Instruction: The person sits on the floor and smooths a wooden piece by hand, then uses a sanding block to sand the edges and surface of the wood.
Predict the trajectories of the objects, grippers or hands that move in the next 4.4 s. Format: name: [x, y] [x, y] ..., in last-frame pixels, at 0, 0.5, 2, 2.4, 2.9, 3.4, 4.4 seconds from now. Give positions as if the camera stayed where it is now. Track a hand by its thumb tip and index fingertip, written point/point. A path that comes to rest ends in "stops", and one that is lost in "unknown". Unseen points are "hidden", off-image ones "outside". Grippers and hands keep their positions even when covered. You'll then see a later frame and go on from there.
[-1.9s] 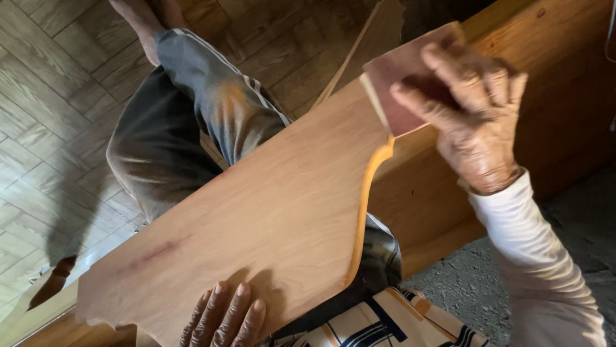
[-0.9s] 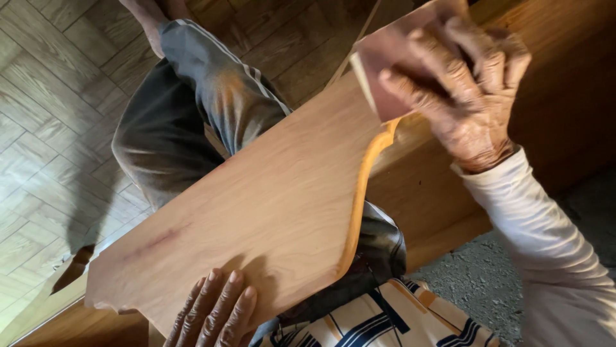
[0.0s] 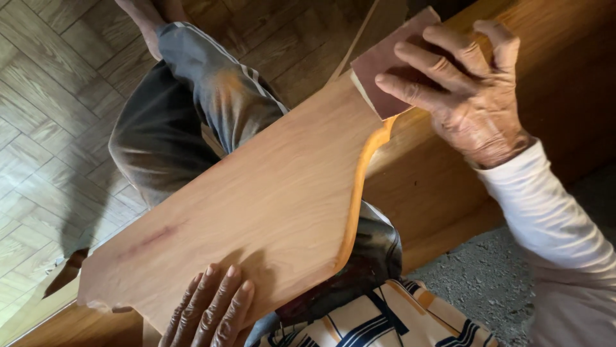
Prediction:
folded brown sandpaper: [399, 64] [393, 81] [430, 86] [423, 81] [402, 107] [406, 117] [418, 93]
shaped wooden board with curved edge: [250, 202] [250, 203] [246, 201] [246, 199] [237, 205] [234, 208] [233, 210]
left hand: [263, 317]/[248, 282] [261, 312]/[245, 284] [270, 320]/[260, 277] [265, 315]/[258, 277] [252, 309]/[259, 278] [252, 313]/[258, 278] [247, 314]/[260, 277]
right hand: [410, 77]/[378, 78] [423, 86]/[375, 106] [421, 113]/[397, 108] [445, 104]/[406, 104] [429, 119]/[380, 123] [391, 137]/[379, 128] [406, 115]/[388, 113]

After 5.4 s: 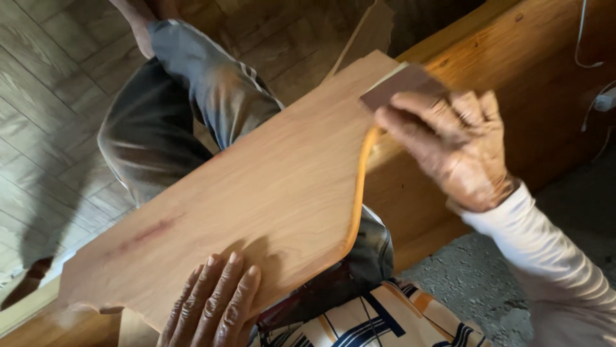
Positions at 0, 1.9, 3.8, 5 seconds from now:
folded brown sandpaper: [404, 96] [418, 88] [393, 104] [407, 87]
shaped wooden board with curved edge: [241, 197] [249, 192] [253, 193] [248, 193]
right hand: [408, 115]/[380, 111] [391, 110]/[389, 104] [400, 119]/[374, 104] [379, 116]/[370, 103]

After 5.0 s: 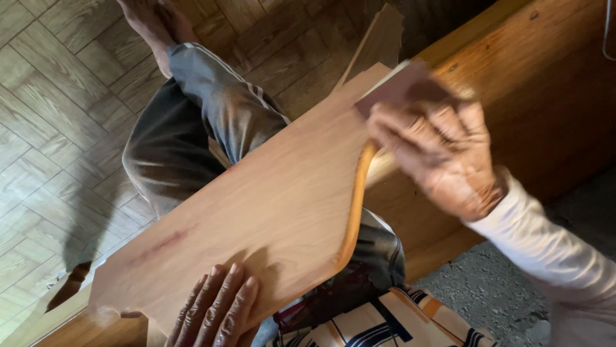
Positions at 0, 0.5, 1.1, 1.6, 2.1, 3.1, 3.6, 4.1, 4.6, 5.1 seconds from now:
folded brown sandpaper: [404, 98] [398, 98] [427, 94] [403, 108] [409, 113] [399, 102] [398, 86] [499, 84] [409, 184] hidden
left hand: [260, 315]/[250, 281] [257, 307]/[250, 275] [263, 315]/[251, 282] [263, 317]/[257, 286] [264, 319]/[256, 283] [265, 320]/[255, 285] [257, 313]/[254, 289] [251, 311]/[250, 294] stops
right hand: [379, 127]/[367, 116] [397, 123]/[372, 126] [413, 104]/[404, 100] [381, 131]/[383, 123] [396, 130]/[383, 129] [382, 123]/[372, 116] [386, 106]/[374, 102] [492, 78]/[476, 65] [422, 193]/[398, 125] [456, 161]/[414, 110]

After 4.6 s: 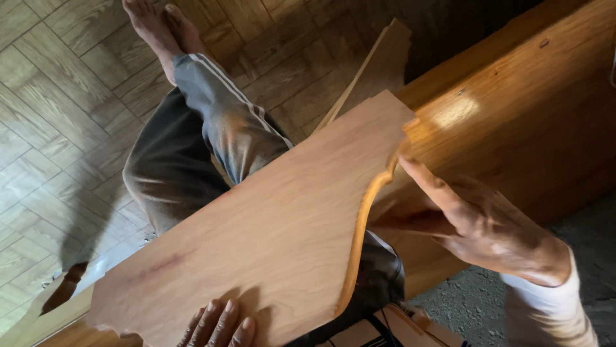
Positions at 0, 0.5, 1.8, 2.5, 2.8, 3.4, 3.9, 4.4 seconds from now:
folded brown sandpaper: [414, 222] hidden [406, 144] [413, 139] [403, 139] [398, 133] [410, 129] [395, 139]
left hand: [251, 333]/[247, 320] [253, 335]/[248, 320] [251, 326]/[248, 317] [255, 331]/[254, 318] [258, 345]/[252, 317] [253, 336]/[253, 318] [252, 343]/[253, 319] outside/[253, 318]
right hand: [426, 228]/[405, 166] [460, 194]/[420, 143] [393, 166]/[373, 151] [388, 152]/[387, 150] [384, 169]/[370, 145] [380, 154]/[367, 149] [397, 154]/[368, 141] [404, 148]/[360, 147]

